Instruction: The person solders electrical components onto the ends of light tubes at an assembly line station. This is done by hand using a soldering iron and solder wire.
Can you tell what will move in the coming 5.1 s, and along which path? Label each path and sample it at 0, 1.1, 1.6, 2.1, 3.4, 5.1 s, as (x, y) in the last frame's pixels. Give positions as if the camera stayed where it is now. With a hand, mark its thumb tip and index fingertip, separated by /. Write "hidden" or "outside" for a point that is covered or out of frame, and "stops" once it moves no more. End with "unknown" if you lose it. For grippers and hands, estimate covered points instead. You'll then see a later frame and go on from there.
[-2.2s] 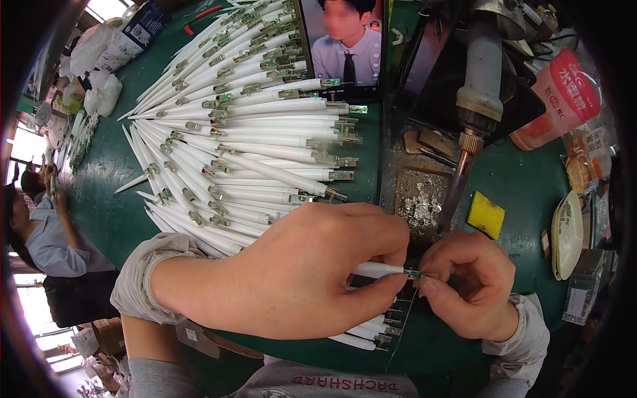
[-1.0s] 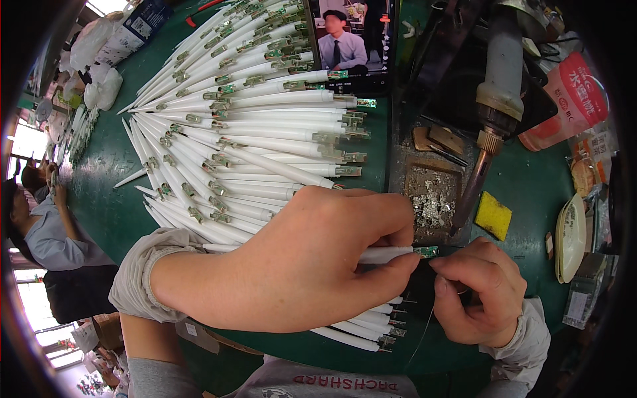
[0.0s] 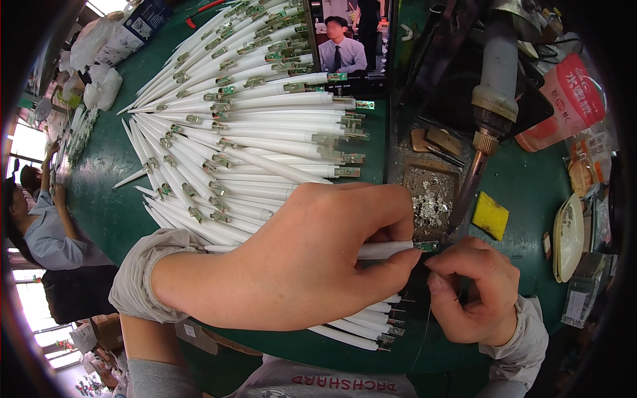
white light tube with circuit board: (362, 252) (366, 239) (367, 243) hidden (371, 259) (376, 260)
thin solder wire: (429, 313) (419, 320) (433, 305) (421, 299) (430, 303) (451, 302)
right hand: (432, 275)/(434, 259) (428, 282)/(422, 269) (452, 258)/(448, 259) (450, 250)/(437, 249) (429, 265)/(436, 252) (470, 258)/(482, 247)

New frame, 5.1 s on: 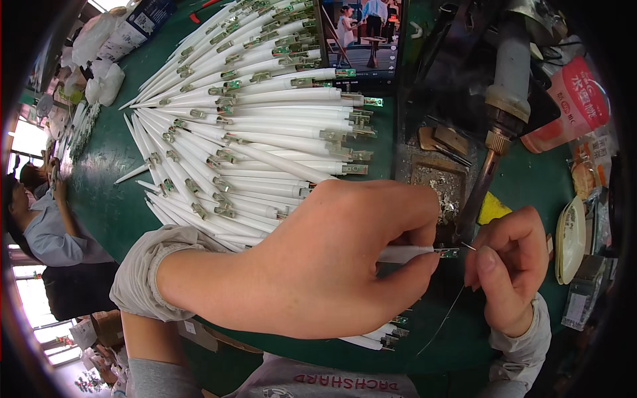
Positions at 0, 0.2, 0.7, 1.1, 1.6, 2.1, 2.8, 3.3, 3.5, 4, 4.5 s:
white light tube with circuit board: (383, 255) (384, 253) (351, 270) (327, 280) hidden hidden hidden hidden hidden hidden hidden
white light tube with circuit board: (290, 168) (290, 168) (290, 168) (284, 161) (404, 272) (378, 250) (385, 232) (380, 230) (379, 230) (376, 229) (381, 230)
thin solder wire: (457, 298) (463, 293) (458, 296) (453, 298) (425, 301) (429, 298) (440, 295) (440, 293) (436, 291) (434, 289) (429, 289)
left hand: (417, 262)/(412, 253) (418, 261)/(413, 252) (381, 327)/(389, 318) (310, 203)/(325, 179) (388, 280)/(402, 262) (408, 267)/(412, 250) (419, 245)/(418, 230) (415, 242)/(413, 232) (419, 242)/(415, 231) (414, 243)/(405, 228) (422, 245)/(414, 230)
right hand: (476, 254)/(488, 244) (476, 238)/(483, 229) (468, 238)/(474, 233) (453, 251)/(464, 240) (437, 288)/(444, 257) (462, 266)/(464, 244) (467, 253)/(476, 242) (466, 253)/(475, 243) (465, 249)/(473, 238) (465, 250)/(473, 236) (462, 249)/(469, 234)

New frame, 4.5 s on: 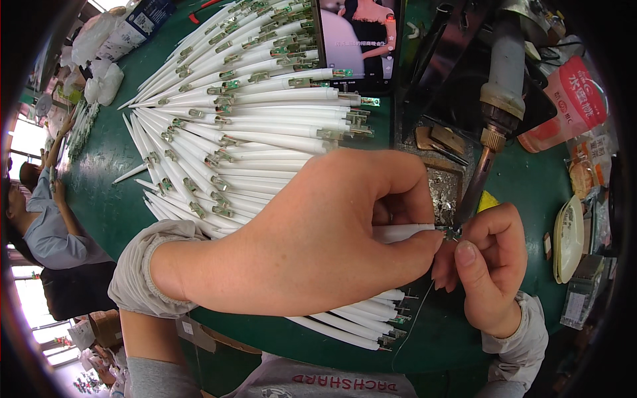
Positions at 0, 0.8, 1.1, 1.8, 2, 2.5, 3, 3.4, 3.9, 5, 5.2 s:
white light tube with circuit board: (378, 234) (368, 261) (366, 310) hidden hidden hidden hidden hidden hidden hidden hidden
bundle of white light tubes: (344, 319) (344, 319) (344, 319) (351, 319) (341, 325) (344, 366) outside outside outside hidden hidden
thin solder wire: (427, 293) (443, 301) (437, 303) (432, 302) (433, 301) (437, 303) (440, 281) (450, 283) (461, 286) (504, 287) (500, 289)
yellow sponge: (488, 202) (488, 202) (488, 202) (488, 202) (488, 202) (488, 202) (488, 202) (488, 202) (488, 202) (495, 209) (497, 217)
left hand: (419, 249)/(411, 234) (402, 274)/(395, 258) (393, 306)/(398, 294) (323, 332)/(362, 281) (323, 334)/(357, 303) (364, 359)/(387, 361) (379, 397)/(421, 351) (363, 369)/(424, 318) (238, 381)/(239, 367) (163, 308)/(168, 290) (131, 186)/(128, 171)
right hand: (460, 252)/(467, 237) (469, 241)/(470, 236) (457, 241)/(460, 238) (443, 243)/(448, 240) (446, 241)/(450, 241) (449, 233)/(455, 235) (446, 231)/(450, 232) (446, 233)/(450, 234) (448, 252)/(454, 242) (502, 231)/(508, 204) (501, 236)/(509, 223)

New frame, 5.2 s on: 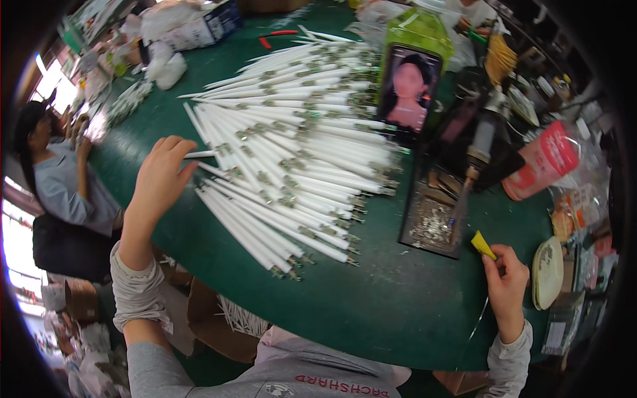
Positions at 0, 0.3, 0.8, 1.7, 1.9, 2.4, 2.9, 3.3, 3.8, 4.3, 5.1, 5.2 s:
thin solder wire: (485, 306) (476, 312) (456, 322) (481, 331) (471, 329) (445, 321) (416, 312) (416, 306) (430, 304) (430, 296) stops
yellow sponge: (483, 245) (448, 266) (438, 241) (485, 226) stops
white light tube with circuit board: (201, 154) (203, 156) (181, 140) (197, 163) stops
white light tube with circuit board: (237, 234) (237, 234) (237, 234) (239, 238) (247, 248) (284, 257) (387, 272) (389, 262) (435, 246) (443, 237) stops
left hand: (194, 165)/(196, 151) (204, 160)/(206, 151) (191, 151)/(199, 143) (258, 275)/(271, 264) (266, 278)/(283, 267) (326, 284)/(339, 263) (408, 287)/(414, 273) (413, 273)/(414, 267) (423, 254)/(421, 249) (435, 243)/(429, 239) (432, 241)/(426, 239) (431, 240)/(427, 236)
right hand: (486, 261)/(492, 251) (464, 278)/(474, 258) (450, 259)/(455, 244) (496, 257)/(508, 240) (462, 272)/(471, 263) (418, 302)/(420, 287) (433, 288)/(435, 273) (440, 276)/(447, 255) (448, 260)/(456, 256) (451, 250)/(459, 245) stops

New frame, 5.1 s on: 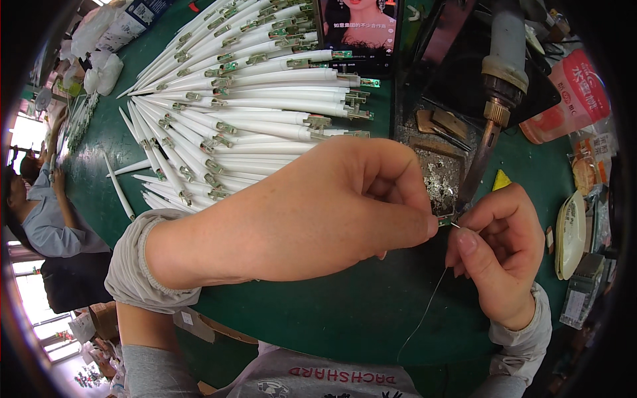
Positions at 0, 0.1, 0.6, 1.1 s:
left hand: (427, 230)/(418, 225) (425, 228)/(418, 221) (429, 222)/(422, 215) (419, 219)/(414, 217)

